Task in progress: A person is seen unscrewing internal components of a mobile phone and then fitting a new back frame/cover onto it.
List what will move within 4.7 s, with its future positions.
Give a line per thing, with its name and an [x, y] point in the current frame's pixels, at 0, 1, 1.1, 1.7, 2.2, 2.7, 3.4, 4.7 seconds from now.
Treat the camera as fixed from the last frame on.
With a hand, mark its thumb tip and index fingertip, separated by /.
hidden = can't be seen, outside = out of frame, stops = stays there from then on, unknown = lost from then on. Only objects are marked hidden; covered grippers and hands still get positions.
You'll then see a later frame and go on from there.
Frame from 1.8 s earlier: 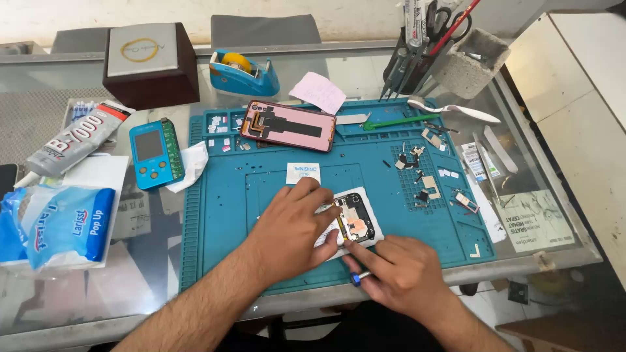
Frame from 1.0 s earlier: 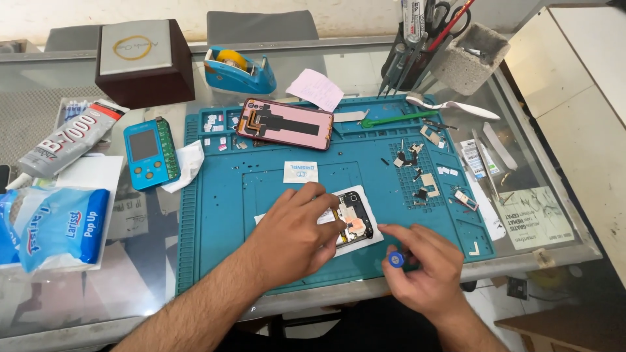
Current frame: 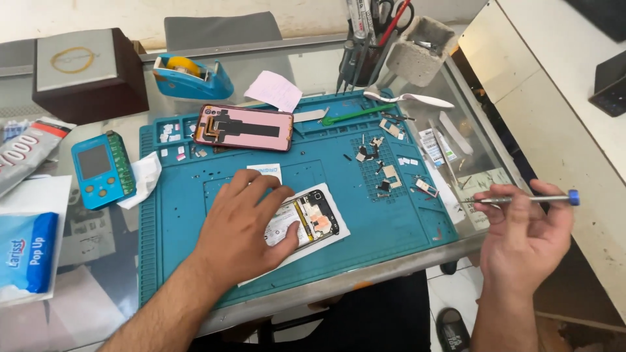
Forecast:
opened smartphone with exposed battery: [291, 227] [297, 228] [296, 229] [293, 229] [290, 225] [286, 224] [285, 224] [285, 215]
precision screwdriver with blue cap: [520, 199] [495, 205] [495, 208] [481, 217] [471, 209] [352, 207] [346, 210] [382, 203]
left hand: [300, 225]/[291, 193] [297, 217]/[290, 189] [296, 217]/[290, 190] [294, 218]/[290, 190] [300, 227]/[298, 206] [306, 250]/[312, 227] [305, 248]/[310, 228] [298, 230]/[298, 210]
right hand: [522, 194]/[534, 186] [473, 211]/[539, 185] [472, 215]/[540, 189] [459, 230]/[513, 195] [445, 220]/[506, 185] [338, 224]/[380, 170] [333, 229]/[371, 178] [364, 217]/[416, 177]

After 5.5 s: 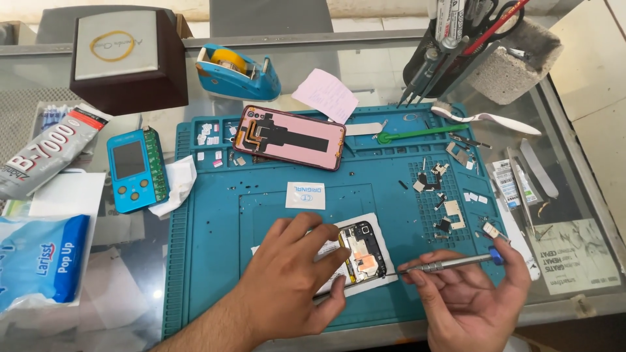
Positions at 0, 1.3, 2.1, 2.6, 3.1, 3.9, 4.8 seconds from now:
precision screwdriver with blue cap: [445, 264] [414, 272] [404, 277] [379, 303] stops
left hand: [345, 280]/[345, 254] [345, 302]/[346, 274] [346, 303]/[352, 277] [345, 301]/[349, 277] [346, 301]/[352, 278] [347, 302]/[354, 277] [333, 298]/[350, 271]
right hand: [418, 275]/[498, 241] [390, 288]/[455, 249] [382, 290]/[444, 258] [375, 307]/[391, 309] [379, 304]/[393, 296] [379, 303]/[396, 290] [370, 301]/[394, 295]

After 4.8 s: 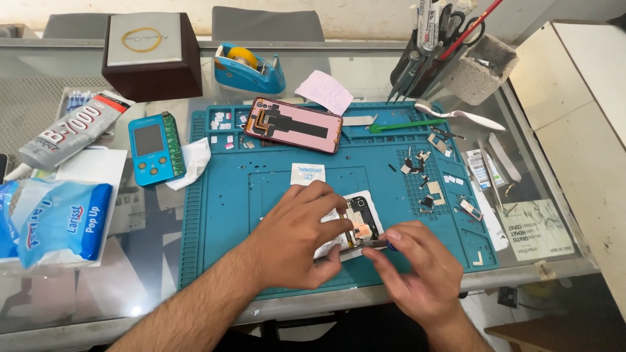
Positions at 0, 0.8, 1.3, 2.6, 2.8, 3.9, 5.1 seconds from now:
precision screwdriver with blue cap: [378, 244] [380, 252] [421, 231] [378, 253] [389, 253] [596, 244] [561, 221]
left hand: [335, 252]/[350, 229] [317, 212]/[327, 197] [336, 235]/[339, 205] [337, 229]/[340, 225] [341, 229]/[341, 225] [286, 171]/[285, 158] [325, 270]/[304, 214]
right hand: [367, 252]/[388, 235] [371, 253]/[386, 240] [414, 237]/[403, 224] [355, 249]/[351, 247] [360, 246]/[357, 245] [583, 226]/[574, 208] [552, 214]/[537, 198]

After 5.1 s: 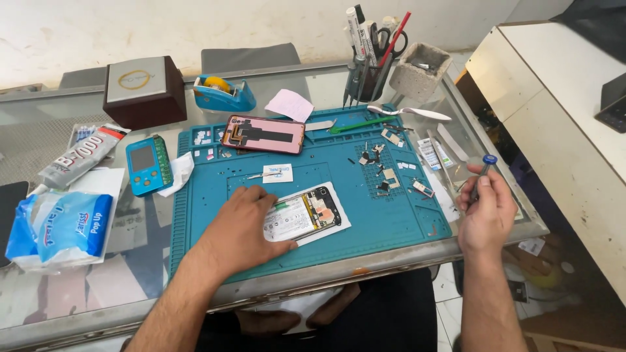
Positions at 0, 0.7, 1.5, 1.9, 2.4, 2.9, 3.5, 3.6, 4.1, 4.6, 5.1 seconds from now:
opened smartphone with exposed battery: [293, 217] [290, 225] [296, 189] [286, 177] [297, 184] [300, 185] [302, 185] [303, 185] stops
precision screwdriver with blue cap: [480, 180] [474, 178] [444, 188] [425, 179] [437, 189] stops
left hand: [295, 248]/[274, 204] [281, 238]/[273, 207] [287, 207]/[306, 176] [274, 169]/[290, 165] [314, 217]/[286, 151] [319, 222]/[287, 152] [321, 224]/[288, 152] [323, 223]/[287, 153] [323, 220]/[283, 150] [323, 221]/[279, 147] [300, 208]/[282, 147]
right hand: [482, 179]/[469, 167] [475, 177]/[467, 166] [443, 192]/[446, 182] [419, 180]/[421, 170] [315, 194]/[311, 185] [315, 197]/[311, 189] [317, 201]/[315, 191] [320, 201]/[318, 191] [320, 204]/[319, 193] [322, 202]/[320, 191] [323, 200]/[324, 187]

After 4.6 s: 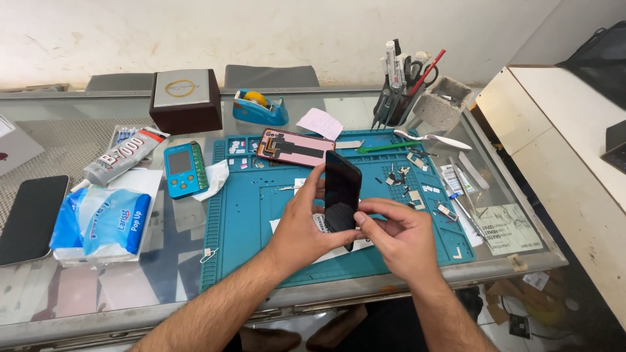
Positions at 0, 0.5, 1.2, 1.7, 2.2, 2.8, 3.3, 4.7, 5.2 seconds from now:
opened smartphone with exposed battery: [342, 198] [345, 198] [346, 201] [349, 202] [345, 202] [328, 199] [326, 201] [331, 205] [332, 206]
left hand: [365, 235]/[325, 161] [340, 222]/[326, 162] [337, 205]/[326, 165] [346, 230]/[330, 165] [323, 196]/[331, 166] [346, 204]/[327, 166] stops
right hand: [361, 218]/[359, 207] [362, 215]/[363, 203] [366, 214]/[366, 204] [367, 215]/[367, 204] [360, 218]/[361, 206] [337, 227]/[346, 205] [330, 206]/[368, 163] [346, 220]/[344, 211] [342, 218]/[342, 211]

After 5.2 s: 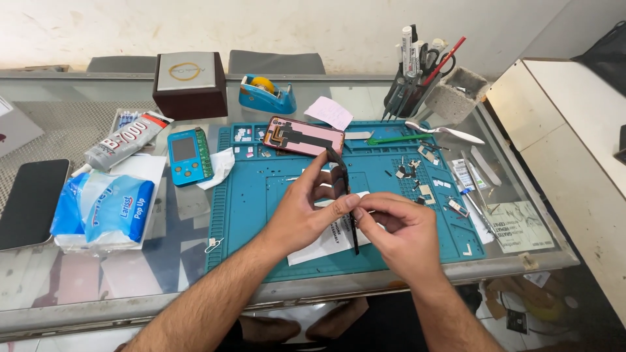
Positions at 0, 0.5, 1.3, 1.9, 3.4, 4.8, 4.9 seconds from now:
opened smartphone with exposed battery: [343, 199] [344, 199] [342, 206] [331, 209] [343, 224] [349, 224] [349, 224]
precision screwdriver with blue cap: [477, 209] [477, 209] [477, 209] [477, 209] [477, 209] [489, 212] [499, 212]
left hand: [357, 199]/[337, 149] [359, 202]/[339, 152] [342, 177]/[340, 163] [340, 173]/[355, 201] [343, 251]/[332, 206] [352, 254]/[344, 205] [354, 256]/[344, 206]
right hand: [354, 212]/[354, 205] [354, 215]/[356, 208] [338, 244]/[356, 181] [470, 203]/[482, 188] [502, 214]/[502, 209] [495, 217]/[491, 206] [504, 219]/[498, 206]

